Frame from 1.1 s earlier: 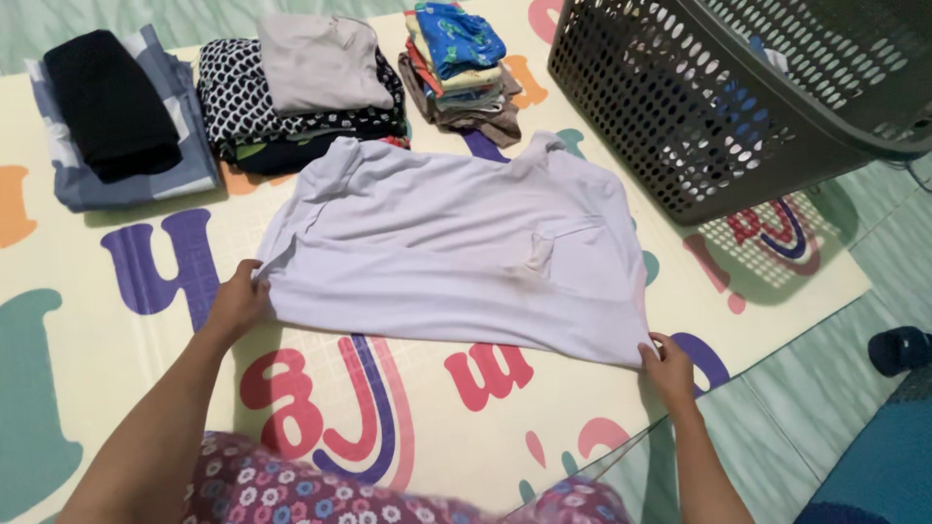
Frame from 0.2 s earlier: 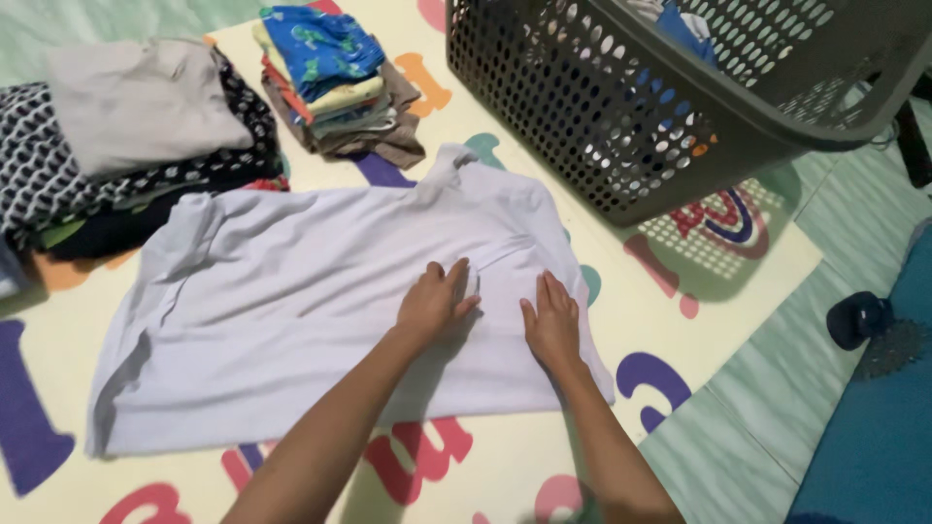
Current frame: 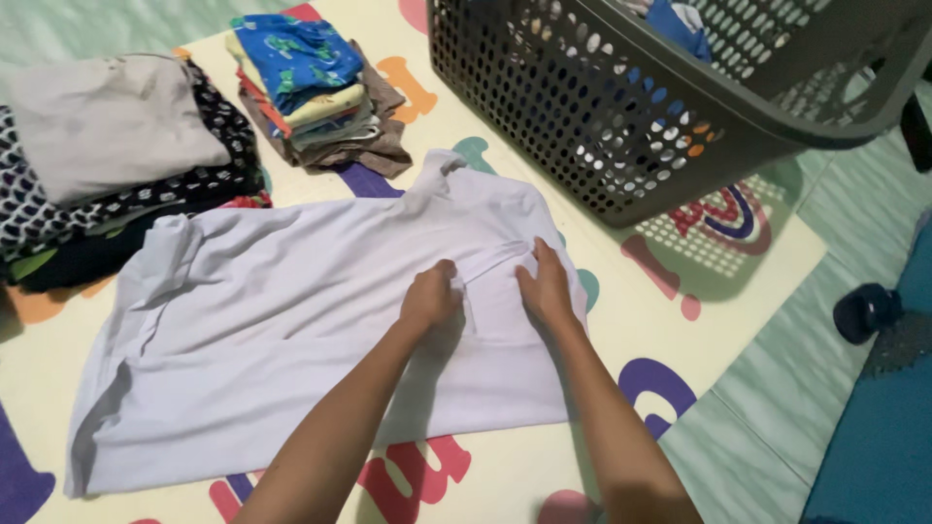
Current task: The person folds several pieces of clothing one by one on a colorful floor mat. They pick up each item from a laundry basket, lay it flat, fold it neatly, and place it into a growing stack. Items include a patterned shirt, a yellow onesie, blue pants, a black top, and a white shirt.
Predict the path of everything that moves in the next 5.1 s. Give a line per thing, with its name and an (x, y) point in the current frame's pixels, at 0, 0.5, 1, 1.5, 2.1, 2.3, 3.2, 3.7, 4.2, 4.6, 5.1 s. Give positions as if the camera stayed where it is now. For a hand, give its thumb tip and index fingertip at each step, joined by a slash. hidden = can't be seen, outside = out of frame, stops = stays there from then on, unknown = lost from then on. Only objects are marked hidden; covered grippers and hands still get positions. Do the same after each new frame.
white shirt: (342, 332) (354, 313) (359, 327) (356, 325) (366, 351) (363, 362) (380, 364) (399, 367) (370, 351) (382, 366) (392, 356)
left hand: (459, 293)/(452, 260) (479, 366)/(480, 349) (348, 293)/(351, 266) (232, 232)/(238, 201) (150, 296)/(139, 283) (160, 382)/(140, 368) (86, 397)/(99, 401) (196, 309)/(192, 295) (84, 300)/(74, 291) (127, 430)/(98, 414) (132, 431)/(112, 405)
right hand: (522, 270)/(539, 241) (604, 350)/(589, 338) (477, 250)/(476, 235) (493, 203)/(474, 153) (555, 287)/(567, 258) (556, 342)/(566, 314) (349, 393)/(331, 360) (206, 349)/(205, 324) (182, 362)/(188, 316) (164, 423)/(145, 364) (174, 408)/(160, 368)

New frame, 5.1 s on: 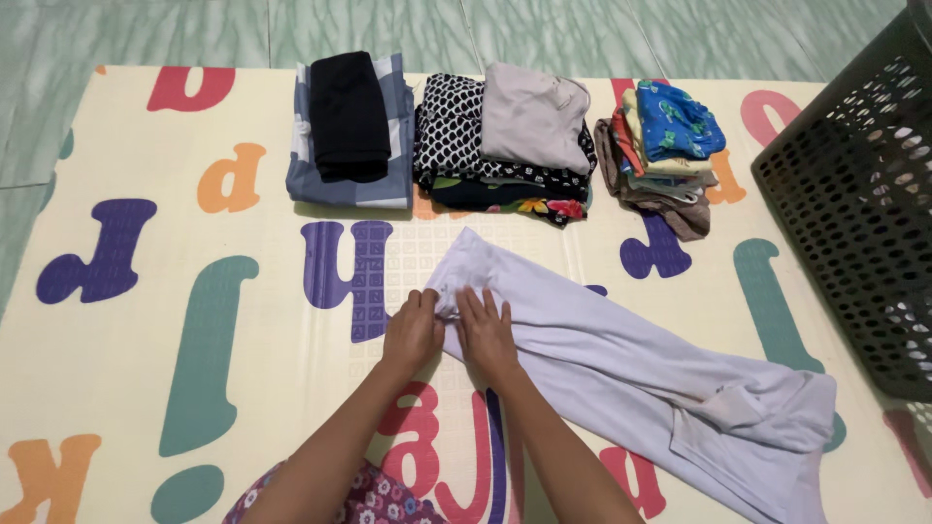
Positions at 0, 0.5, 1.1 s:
left hand: (436, 321)/(434, 298) (430, 277)/(434, 279) (460, 258)/(461, 255)
right hand: (459, 321)/(464, 290) (507, 295)/(505, 290) (536, 298)/(531, 290)

